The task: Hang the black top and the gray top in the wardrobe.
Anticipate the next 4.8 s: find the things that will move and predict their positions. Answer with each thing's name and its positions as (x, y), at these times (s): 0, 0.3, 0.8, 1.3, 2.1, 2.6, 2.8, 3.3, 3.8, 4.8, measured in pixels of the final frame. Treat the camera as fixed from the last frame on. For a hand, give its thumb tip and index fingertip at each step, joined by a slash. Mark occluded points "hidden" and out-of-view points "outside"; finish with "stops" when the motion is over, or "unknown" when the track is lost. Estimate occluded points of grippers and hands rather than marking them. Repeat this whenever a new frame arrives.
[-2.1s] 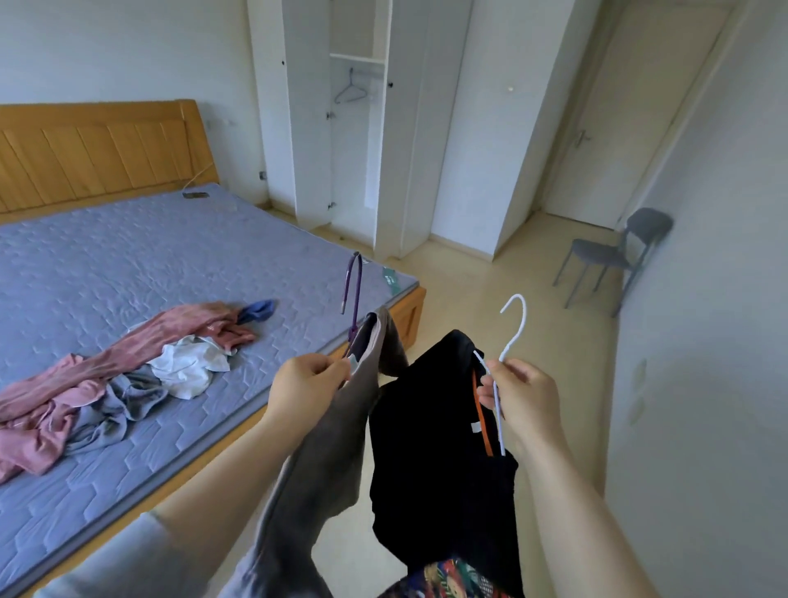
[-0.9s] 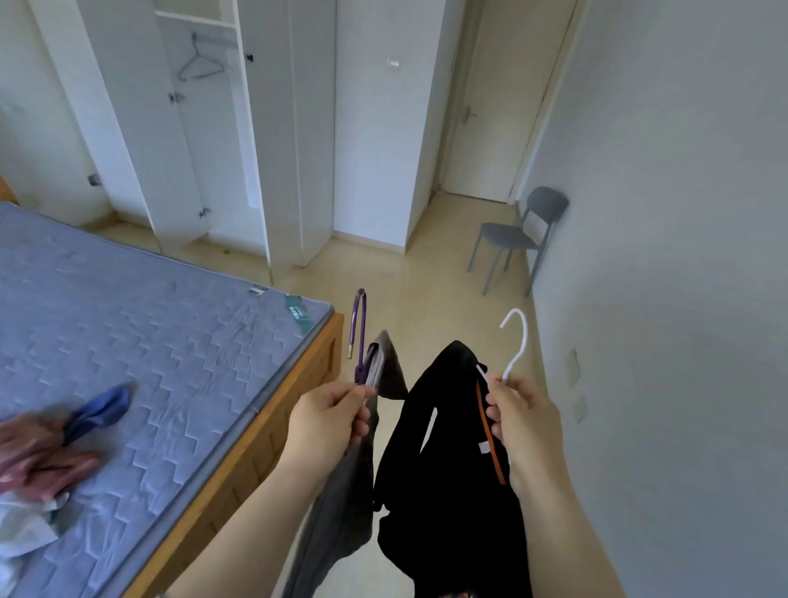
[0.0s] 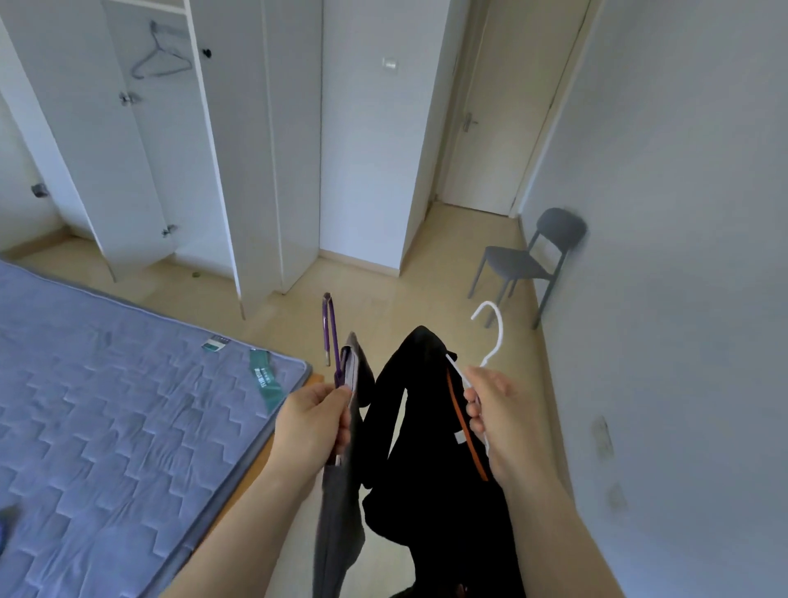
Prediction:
black floral top on a white hanger: (437, 481) (426, 398) (435, 298) (418, 244) (392, 195) (337, 180) (316, 175) (264, 167) (212, 165) (129, 135)
gray top on a purple hanger: (341, 493) (343, 414) (380, 301) (378, 253) (367, 202) (317, 189) (297, 185) (248, 174) (202, 172) (106, 138)
left hand: (344, 390)/(353, 413) (352, 336)/(364, 348) (376, 262)/(387, 270) (370, 222)/(377, 225) (350, 187)/(356, 189) (298, 168)/(303, 174) (277, 164)/(283, 170) (224, 157)/(232, 162) (170, 154)/(181, 160) (79, 111)/(87, 121)
right hand: (465, 372)/(470, 389) (454, 314)/(452, 321) (449, 249)/(449, 252) (426, 211)/(422, 214) (388, 172)/(386, 176) (330, 159)/(327, 166) (309, 155)/(306, 161) (249, 149)/(250, 153) (195, 148)/(197, 151) (115, 112)/(114, 113)

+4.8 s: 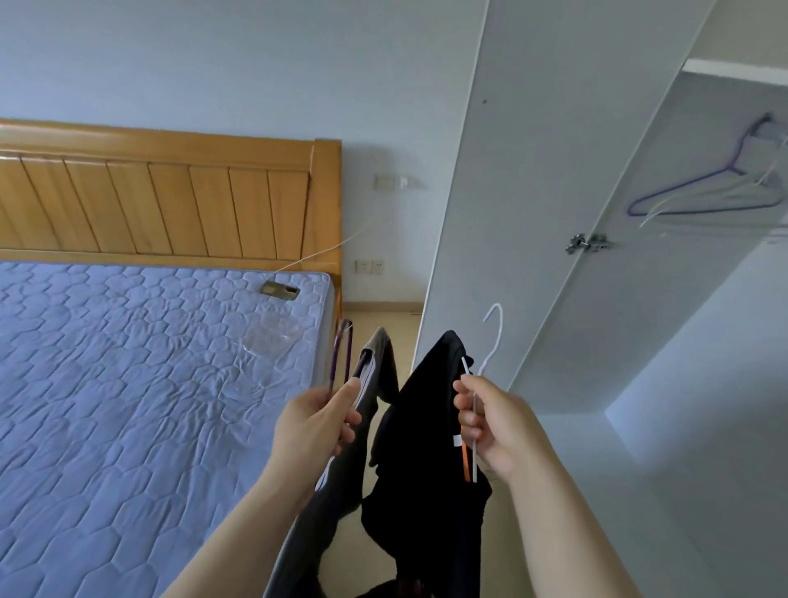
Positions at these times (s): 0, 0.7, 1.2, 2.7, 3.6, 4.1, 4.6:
black floral top on a white hanger: (425, 481) (527, 401) (610, 386) (704, 310) (713, 319) (693, 309) (725, 301)
gray top on a purple hanger: (335, 493) (449, 336) (549, 309) (619, 255) (631, 248) (618, 242) (571, 265)
left hand: (353, 378)/(359, 401) (487, 285)/(486, 305) (567, 266)/(566, 284) (645, 219)/(651, 222) (648, 210)/(654, 215) (636, 212)/(641, 218) (598, 248)/(598, 251)
right hand: (458, 382)/(449, 390) (586, 319)/(573, 318) (674, 296)/(662, 294) outside/(786, 203) outside (781, 202)/outside (671, 226)/(672, 220)

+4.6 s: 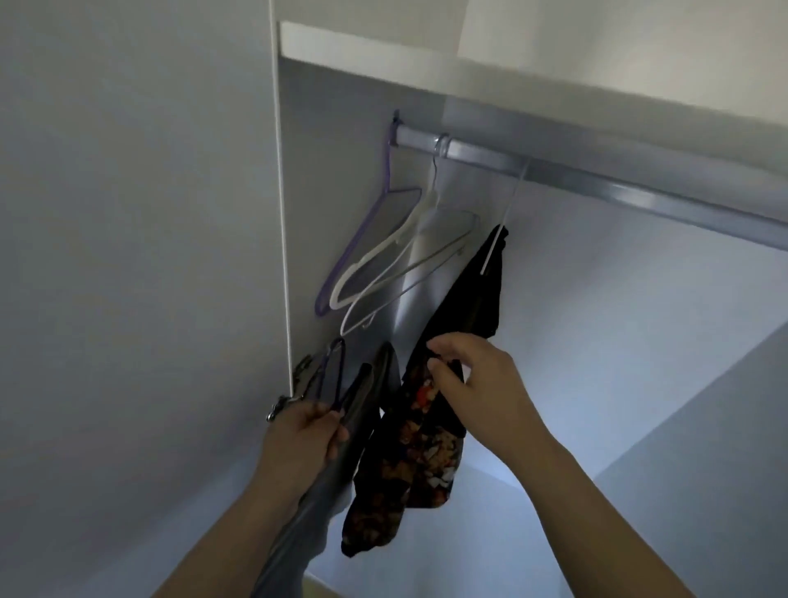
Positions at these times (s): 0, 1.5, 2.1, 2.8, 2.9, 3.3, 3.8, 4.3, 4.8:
black floral top on a white hanger: (425, 407) (425, 407) (425, 407) (425, 407) (425, 407) (496, 415) (453, 398) (453, 402) (472, 411)
gray top on a purple hanger: (318, 499) outside outside outside outside outside (624, 565) (571, 497) (577, 428)
left hand: (331, 414)/(341, 432) outside outside (642, 525)/(646, 511) (624, 487)/(624, 467) (581, 394)/(558, 354) (447, 353)/(463, 338) (447, 347)/(463, 330) (462, 354)/(479, 333)
right hand: (434, 361)/(424, 344) outside outside outside outside (763, 552)/(754, 584) (675, 459)/(643, 449) (644, 377)/(622, 370) (639, 292)/(614, 280)

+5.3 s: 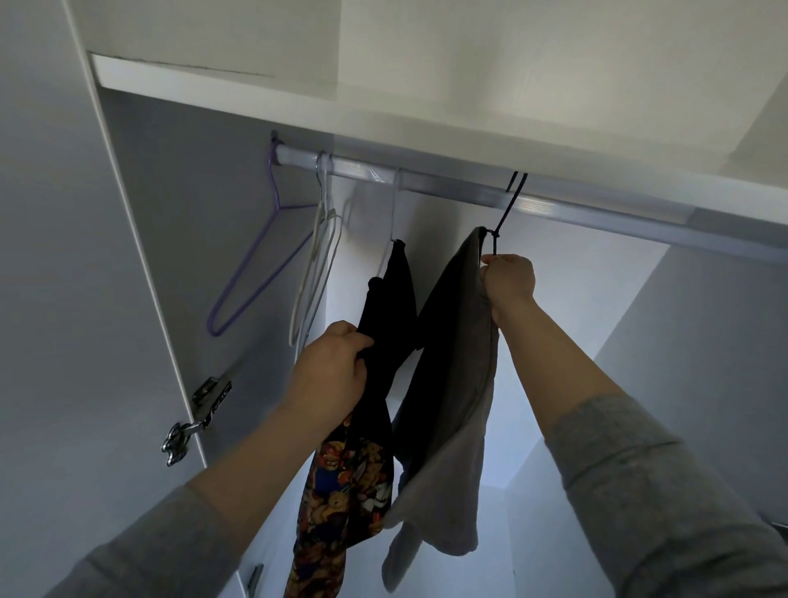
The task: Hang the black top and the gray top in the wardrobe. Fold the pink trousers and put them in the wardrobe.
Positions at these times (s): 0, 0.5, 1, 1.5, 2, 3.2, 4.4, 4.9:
black floral top on a white hanger: (367, 413) (361, 408) (371, 406) (363, 404) (362, 333) hidden hidden hidden
gray top on a purple hanger: (449, 401) (439, 453) (440, 384) (438, 414) (423, 406) hidden hidden hidden
left hand: (355, 355)/(371, 334) (351, 353)/(366, 334) (357, 356)/(373, 338) (354, 360)/(369, 338) (381, 385)/(385, 354) unknown
right hand: (491, 269)/(485, 271) (472, 336)/(462, 344) (492, 270)/(475, 271) (471, 289)/(479, 284) (487, 365)/(515, 345) unknown

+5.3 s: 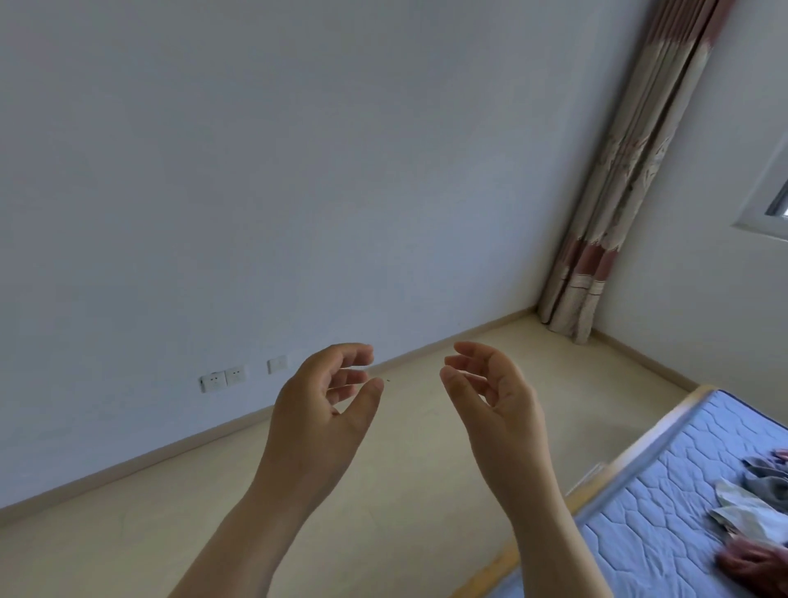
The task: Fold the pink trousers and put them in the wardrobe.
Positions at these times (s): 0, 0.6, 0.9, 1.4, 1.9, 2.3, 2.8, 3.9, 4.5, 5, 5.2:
left hand: (377, 381)/(378, 356) (407, 257)/(410, 244) (451, 249)/(454, 239) (523, 251)/(531, 243) (619, 275)/(628, 267) (680, 305)/(690, 298) (743, 318)/(755, 316) outside outside outside outside
right hand: (445, 371)/(453, 348) (447, 254)/(453, 242) (486, 255)/(494, 245) (551, 263)/(560, 259) (651, 287)/(661, 284) (709, 323)/(720, 323) (759, 347)/(769, 346) outside outside outside/(777, 573) outside

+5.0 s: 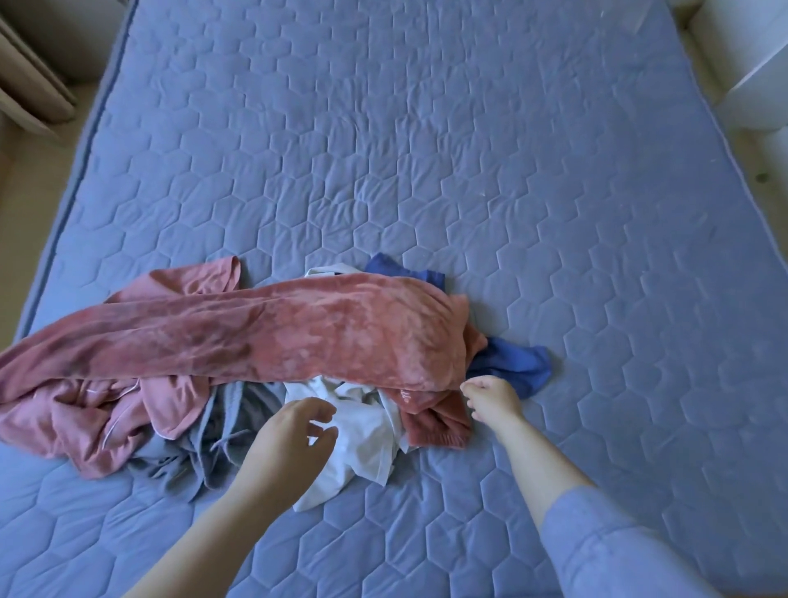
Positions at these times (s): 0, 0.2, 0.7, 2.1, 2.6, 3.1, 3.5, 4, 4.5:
pink velour trousers: (283, 333) (283, 333) (297, 332) (83, 305) (22, 260) outside outside outside outside
left hand: (331, 424)/(336, 409) (331, 419)/(336, 403) (345, 411)/(349, 398) unknown
right hand: (462, 390)/(471, 401) (454, 384)/(460, 393) (450, 371)/(451, 376) unknown

